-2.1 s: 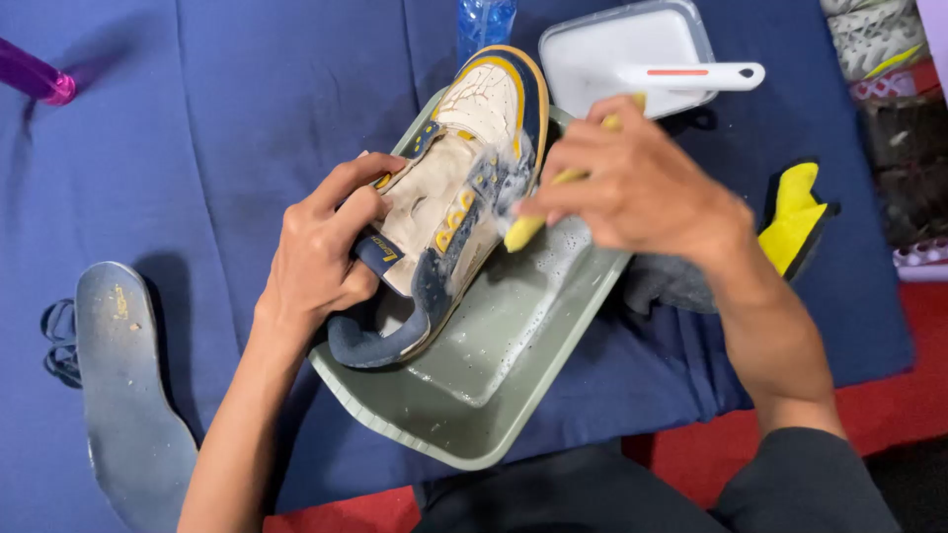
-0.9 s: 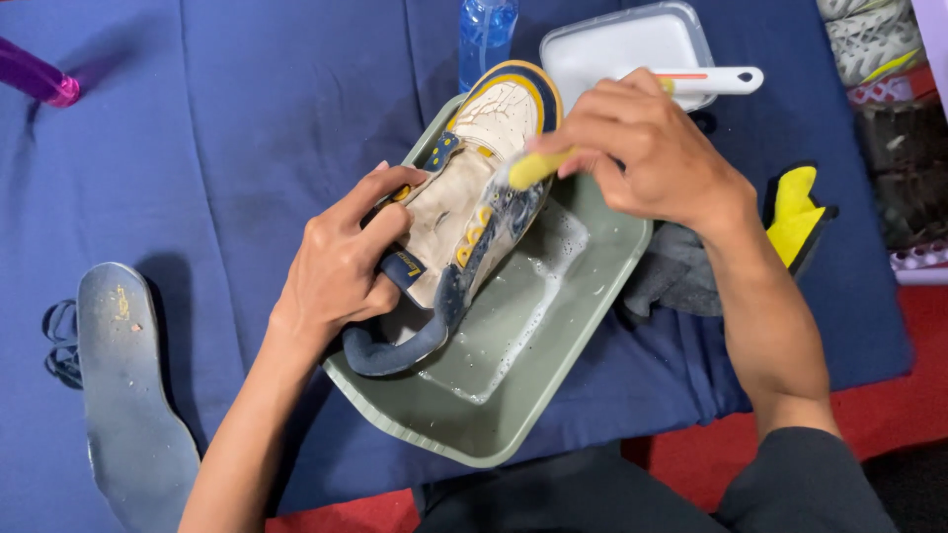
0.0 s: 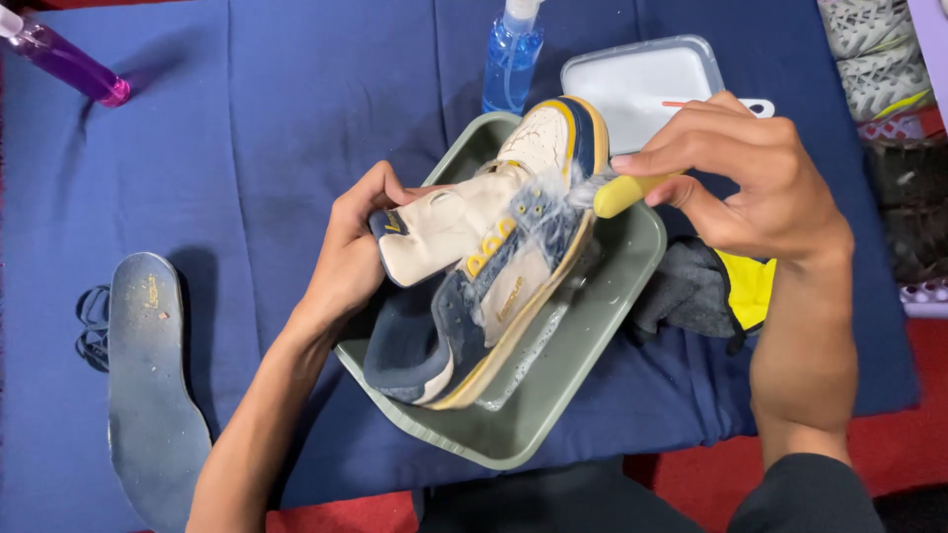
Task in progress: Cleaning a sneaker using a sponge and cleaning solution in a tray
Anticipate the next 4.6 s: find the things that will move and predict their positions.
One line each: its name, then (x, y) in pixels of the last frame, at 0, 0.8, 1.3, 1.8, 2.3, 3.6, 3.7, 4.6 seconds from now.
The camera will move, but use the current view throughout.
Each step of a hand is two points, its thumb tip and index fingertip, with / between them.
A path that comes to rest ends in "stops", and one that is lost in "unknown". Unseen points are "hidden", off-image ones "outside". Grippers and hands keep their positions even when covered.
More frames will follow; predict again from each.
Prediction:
white, navy and yellow sneaker: (489, 255) (491, 252) (495, 247) (513, 275) (502, 266) (500, 266) (498, 267) (492, 268)
yellow-handled brush: (659, 170) (661, 177) (653, 188) (682, 185) (621, 229) (621, 209) (614, 183) (610, 199)
left hand: (413, 225)/(397, 216) (432, 261)/(482, 224) (483, 313)/(512, 249) (456, 273)/(467, 287) (439, 279)/(462, 302) (443, 275)/(468, 284) (442, 272)/(469, 279) (455, 267)/(467, 278)
right hand: (647, 171)/(624, 172) (596, 211)/(595, 201) (597, 227)/(588, 208) (641, 208)/(643, 193) (583, 281)/(605, 265) (588, 231)/(572, 225) (580, 192)/(566, 194) (557, 213)/(557, 196)

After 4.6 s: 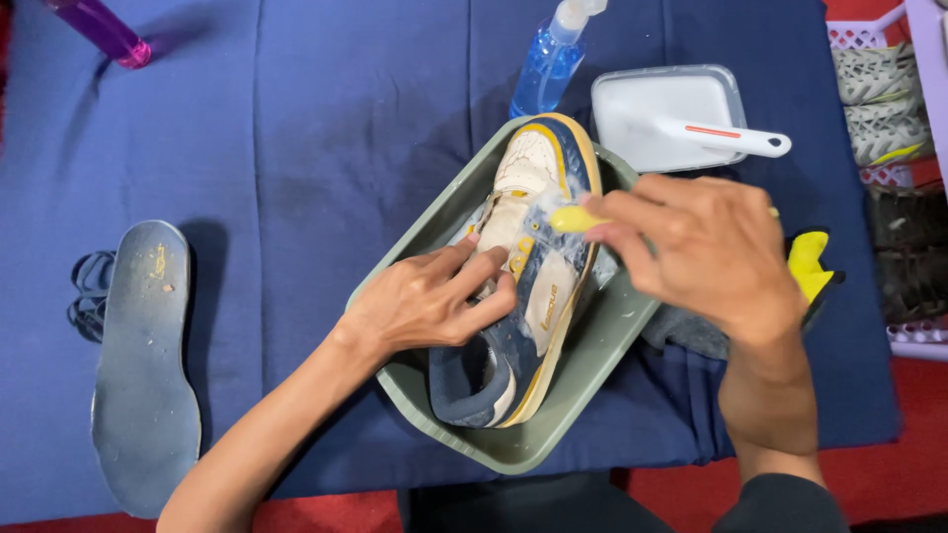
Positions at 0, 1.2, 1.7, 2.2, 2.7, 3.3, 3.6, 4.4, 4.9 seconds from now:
yellow-handled brush: (644, 216) (634, 245) (638, 248) (657, 237) (662, 219) (668, 198) (658, 216) (646, 219) (621, 220)
right hand: (590, 224)/(590, 208) (584, 259)/(578, 224) (595, 263)/(582, 234) (616, 272)/(590, 263) (619, 255)/(597, 245) (624, 218)/(602, 220) (614, 244)/(594, 247) (609, 223)/(595, 197) (575, 225)/(564, 205)

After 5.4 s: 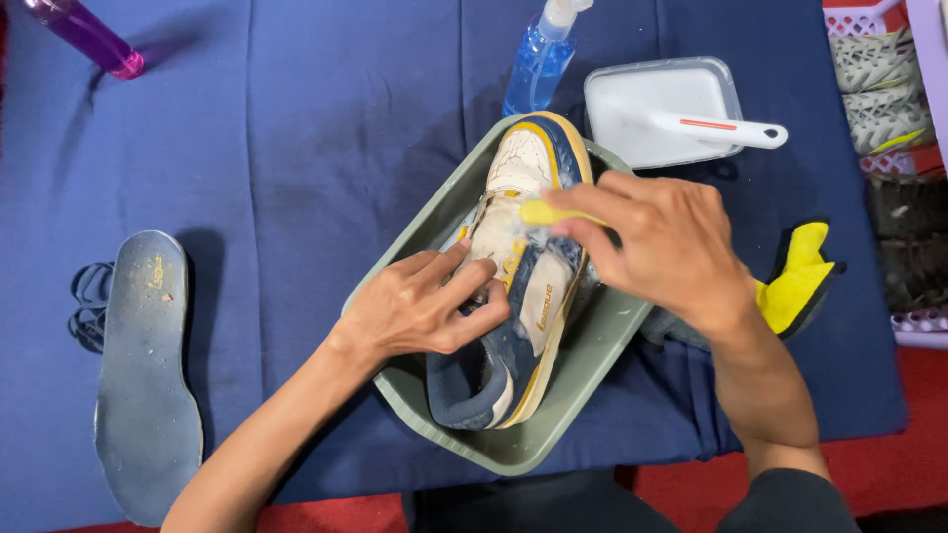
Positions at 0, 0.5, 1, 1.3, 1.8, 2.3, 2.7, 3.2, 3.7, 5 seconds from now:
yellow-handled brush: (604, 216) (601, 236) (605, 269) (610, 230) (618, 244) (619, 241) (595, 267) (610, 254) (581, 284) (605, 270)
left hand: (477, 273)/(488, 291) (468, 275)/(457, 293) (455, 302)/(471, 266) (440, 303)/(480, 241) (436, 302)/(486, 246) (442, 307)/(500, 255) stops
right hand: (558, 222)/(547, 193) (566, 246)/(539, 225) (563, 290)/(537, 257) (576, 237)/(552, 235) (581, 268)/(546, 266) (581, 269)/(560, 269) (546, 300)/(535, 282) (554, 274)/(544, 264) (547, 318)/(519, 326) (594, 295)/(557, 323)

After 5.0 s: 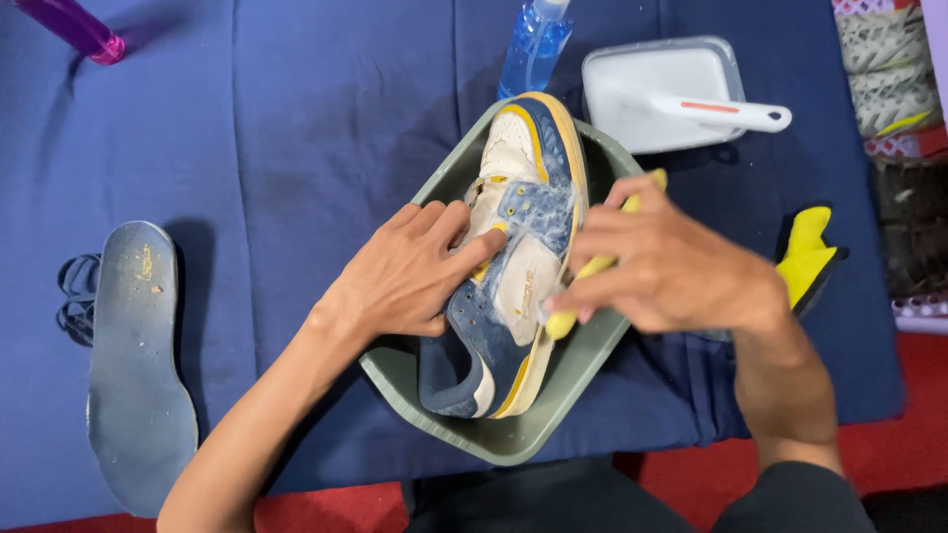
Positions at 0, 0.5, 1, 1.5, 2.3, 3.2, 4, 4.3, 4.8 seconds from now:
yellow-handled brush: (601, 259) (596, 266) (609, 257) (637, 223) (604, 245) (577, 255) (608, 237) (608, 246) (609, 236)
right hand: (590, 285)/(553, 314) (569, 293)/(540, 317) (582, 286)/(543, 296) (588, 246)/(558, 252) (586, 258)/(562, 305) (540, 273)/(515, 294) (582, 260)/(543, 281) (578, 261)/(546, 285) (572, 243)/(529, 247)

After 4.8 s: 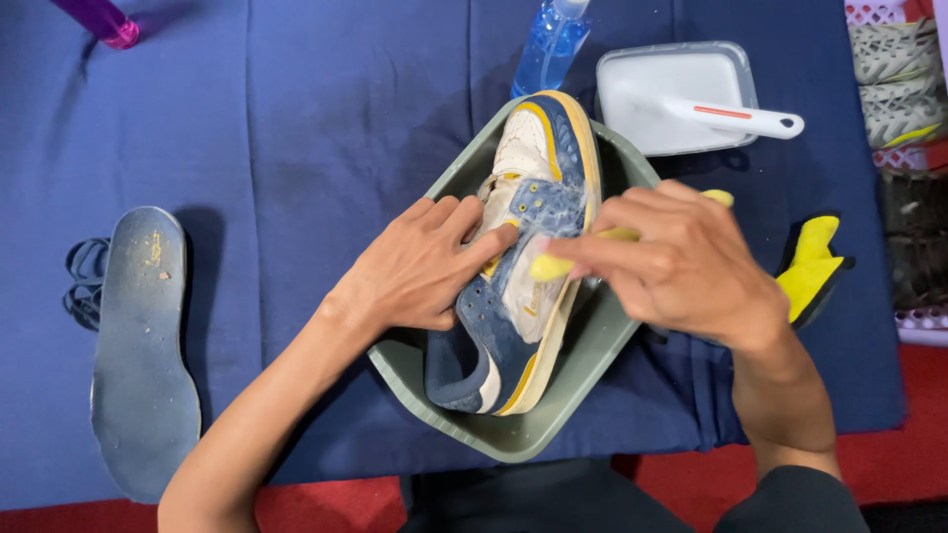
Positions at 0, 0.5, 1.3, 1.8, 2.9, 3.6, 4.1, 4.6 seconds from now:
yellow-handled brush: (625, 237) (627, 228) (606, 253) (595, 265) (602, 240) (616, 247) (628, 238) (625, 252)
right hand: (587, 242)/(544, 245) (572, 237)/(545, 228) (570, 267)/(535, 262) (553, 282)/(523, 270) (576, 243)/(524, 250) (593, 254)/(534, 265) (603, 248)/(558, 266) (602, 268)/(561, 307)

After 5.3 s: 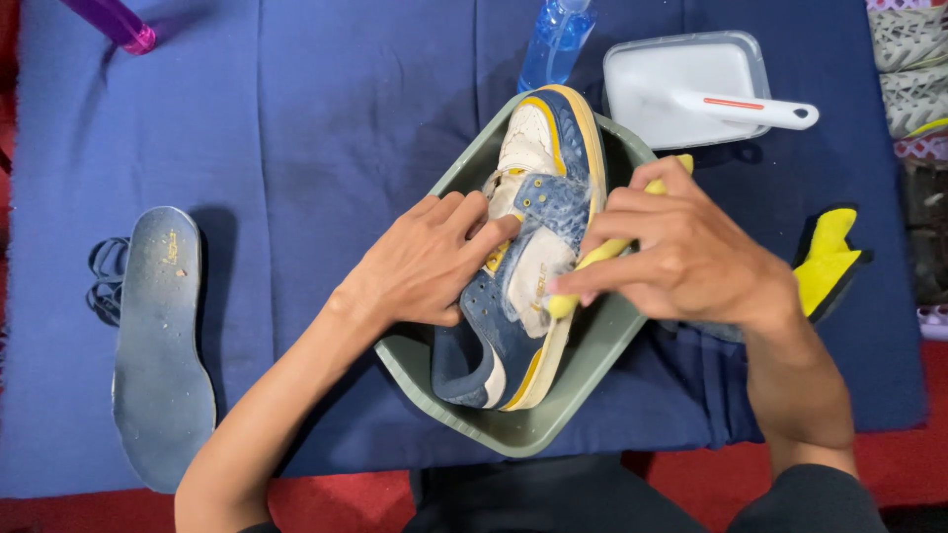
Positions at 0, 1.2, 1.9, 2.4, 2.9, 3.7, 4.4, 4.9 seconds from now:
yellow-handled brush: (615, 243) (592, 248) (630, 221) (632, 229) (613, 242) (702, 281) (669, 325) (666, 329)
left hand: (455, 293)/(508, 228) (457, 296)/(508, 228) (455, 297)/(510, 229) (453, 295)/(508, 228) (459, 291)/(509, 228) (466, 288)/(506, 228) (470, 281)/(508, 227) (479, 276)/(507, 227)
right hand: (595, 254)/(550, 287) (557, 258)/(517, 278) (582, 227)/(552, 225) (587, 230)/(552, 225) (568, 253)/(540, 242) (651, 310)/(600, 275) (609, 354)/(561, 299) (609, 361)/(556, 296)

